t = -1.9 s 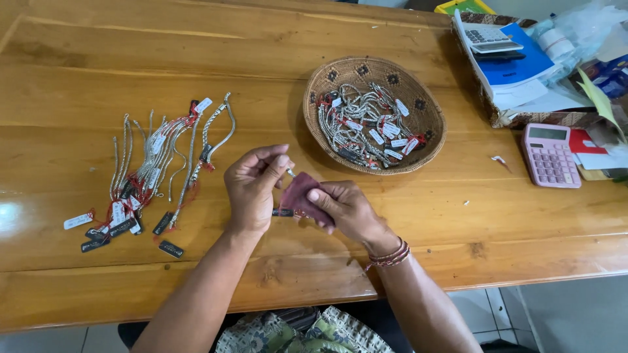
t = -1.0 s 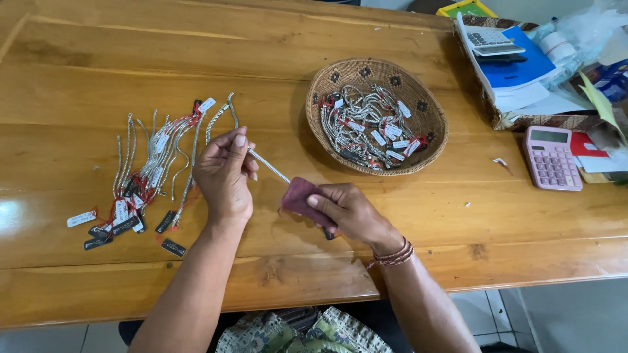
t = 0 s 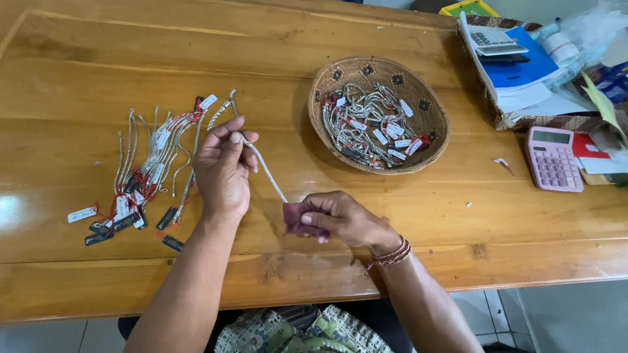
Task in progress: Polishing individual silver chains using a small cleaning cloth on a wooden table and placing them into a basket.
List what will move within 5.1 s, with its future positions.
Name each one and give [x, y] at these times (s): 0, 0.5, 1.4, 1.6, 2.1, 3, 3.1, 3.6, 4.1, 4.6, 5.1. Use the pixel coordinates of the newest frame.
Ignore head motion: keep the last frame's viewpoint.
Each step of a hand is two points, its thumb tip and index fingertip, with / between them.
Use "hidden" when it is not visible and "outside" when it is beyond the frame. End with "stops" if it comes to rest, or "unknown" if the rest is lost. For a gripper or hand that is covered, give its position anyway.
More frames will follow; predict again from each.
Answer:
maroon polishing cloth: [301, 219] [294, 205] [299, 203] [297, 211] [313, 199] [306, 203] [306, 205] [305, 208] [298, 216] [299, 216] hidden
silver snake chain with tag: [269, 176] [275, 172] [291, 180] [293, 183] [307, 174] [223, 208] [232, 192] [236, 151] [239, 144] stops
left hand: [237, 135]/[239, 121] [248, 139]/[250, 123] [285, 157]/[288, 140] [292, 163]/[293, 146] [312, 162]/[321, 174] [229, 143]/[238, 157] [236, 139]/[240, 149] [245, 101]/[239, 91] [209, 159]/[208, 156] [207, 155]/[202, 158] [205, 157]/[200, 158]
right hand: [296, 217]/[290, 226] [301, 199]/[305, 220] [302, 192]/[302, 214] [300, 194]/[290, 199] [319, 176]/[308, 189] [315, 187]/[300, 185] [312, 188]/[299, 187] [311, 191]/[298, 190] [302, 203]/[292, 201] stops

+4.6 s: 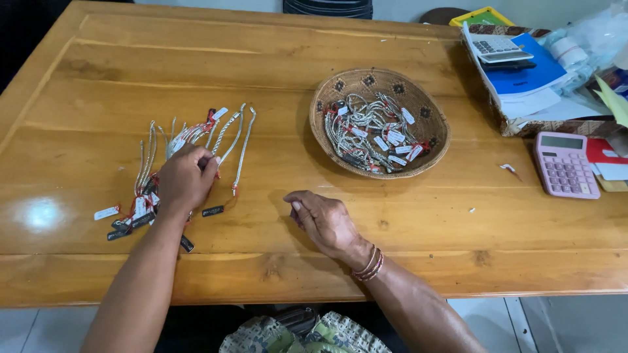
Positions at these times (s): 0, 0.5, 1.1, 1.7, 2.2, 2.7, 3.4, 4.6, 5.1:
twisted silver chain with tag: hidden hidden hidden hidden hidden hidden hidden [366, 120] [418, 84]
round woven basket of chains: [380, 123] [380, 123] [380, 122] [379, 129] [380, 129] [378, 133] [376, 151] stops
left hand: [216, 160]/[211, 163] [214, 162]/[210, 163] [215, 160]/[214, 162] [226, 173]/[221, 168] [189, 155]/[194, 143] [211, 138]/[216, 122] [272, 187]/[277, 168] [266, 183]/[270, 168] [313, 209]/[319, 164]
right hand: [299, 201]/[289, 200] [296, 203]/[286, 201] [355, 182]/[364, 166] [353, 185]/[354, 181] [354, 190]/[357, 185] [353, 192]/[355, 190] [405, 151]/[403, 143] [368, 124]/[367, 117] [441, 28]/[443, 33]

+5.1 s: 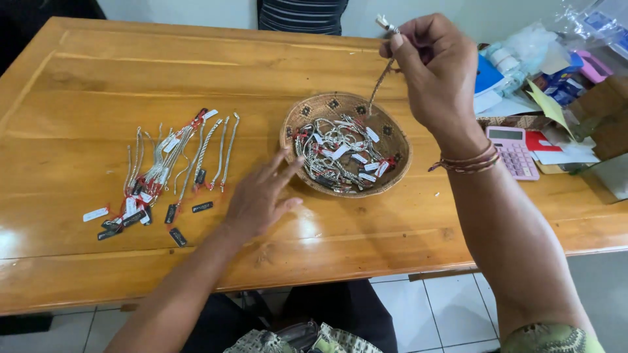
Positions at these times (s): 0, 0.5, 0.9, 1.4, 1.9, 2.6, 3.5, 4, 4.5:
twisted silver chain with tag: [381, 78] [338, 198] [305, 204] [308, 198] [298, 211] [280, 199] [284, 210] stops
left hand: [299, 199]/[302, 158] [315, 168]/[320, 150] [290, 226]/[295, 222] [289, 224]/[289, 221] [286, 181]/[293, 178] [283, 163]/[291, 167] [292, 170]/[298, 175] [294, 181]/[299, 186] [294, 178]/[300, 187]
right hand: [394, 34]/[396, 38] [344, 150]/[349, 150] [320, 185]/[322, 183] [324, 175]/[326, 170] [294, 188]/[295, 181] [299, 164]/[295, 156] [288, 165]/[288, 163] [298, 165]/[297, 170] [290, 163]/[290, 175]

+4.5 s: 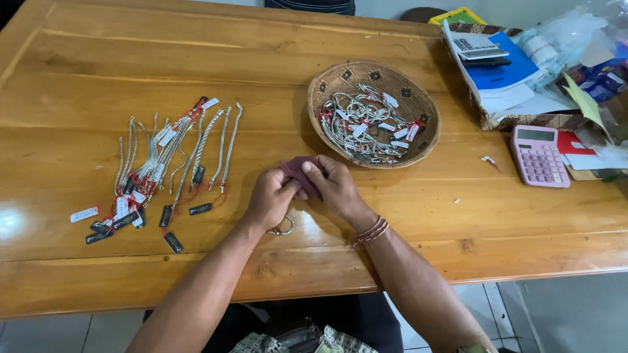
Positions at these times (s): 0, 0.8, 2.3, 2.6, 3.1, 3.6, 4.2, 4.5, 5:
maroon polishing cloth: [299, 172] [311, 171] [310, 175] [313, 173] [309, 176] [307, 167] stops
right hand: [296, 166]/[296, 178] [302, 167]/[297, 176] [295, 170]/[295, 184] [305, 167]/[304, 176] [301, 164]/[301, 181] [303, 171]/[310, 173] [297, 173]/[298, 175] [290, 178]/[294, 182] [294, 161]/[294, 184]

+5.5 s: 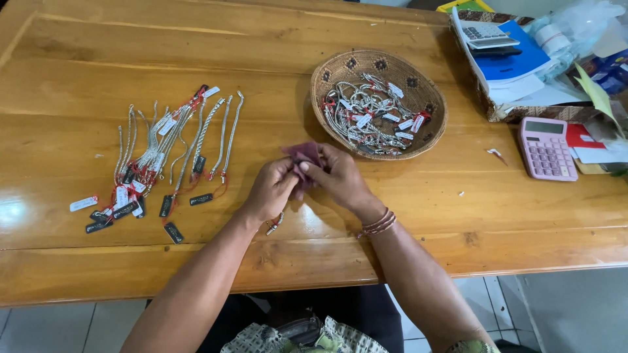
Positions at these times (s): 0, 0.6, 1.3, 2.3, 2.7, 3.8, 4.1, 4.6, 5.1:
maroon polishing cloth: [305, 160] [307, 154] [325, 140] [313, 159] [304, 167] [299, 173] [301, 174] [294, 178] [296, 172]
twisted silver chain with tag: [281, 215] [281, 216] [293, 182] [292, 187] [291, 199] [304, 202] [302, 207] [306, 204] [308, 202]
left hand: [304, 167]/[306, 188] [306, 169]/[307, 190] [298, 165]/[310, 165] [286, 152]/[297, 161] [297, 160]/[305, 166] [291, 157]/[296, 161] [299, 158]/[305, 165] [303, 158]/[310, 159] [292, 154]/[298, 153]
right hand: [301, 165]/[301, 158] [309, 155]/[307, 167] [330, 142]/[325, 156] [317, 147]/[309, 158] [298, 170]/[300, 176] [292, 163]/[292, 178] [290, 165]/[291, 182] [301, 164]/[294, 173] [293, 166]/[288, 166]

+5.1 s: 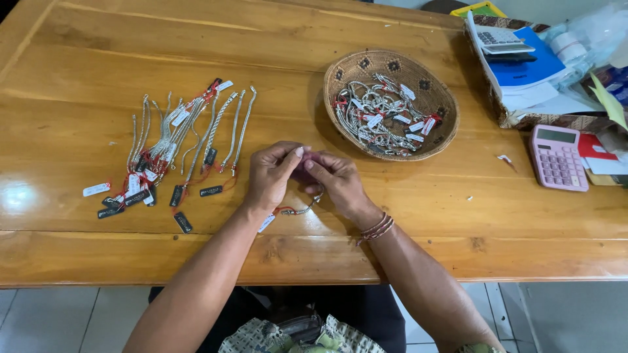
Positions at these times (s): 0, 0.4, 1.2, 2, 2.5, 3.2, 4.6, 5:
maroon polishing cloth: [307, 168] [309, 168] [293, 171] [300, 175] [298, 184] [305, 180] [292, 183] [281, 179]
twisted silver chain with tag: [317, 198] [315, 196] [290, 157] [282, 154] [277, 154] [279, 151] [272, 194] [270, 196]
left hand: [304, 150]/[310, 149] [305, 150]/[309, 153] [276, 132]/[284, 132] [256, 126]/[265, 123] [241, 121]/[249, 117] [237, 121]/[247, 118] [257, 209]/[256, 197] [255, 211]/[253, 209]
right hand: [305, 161]/[299, 162] [302, 157]/[297, 170] [300, 180]/[292, 176] [304, 176]/[303, 182] [311, 189]/[302, 185] [319, 178]/[298, 161] [302, 185]/[309, 192] [285, 189]/[285, 183]

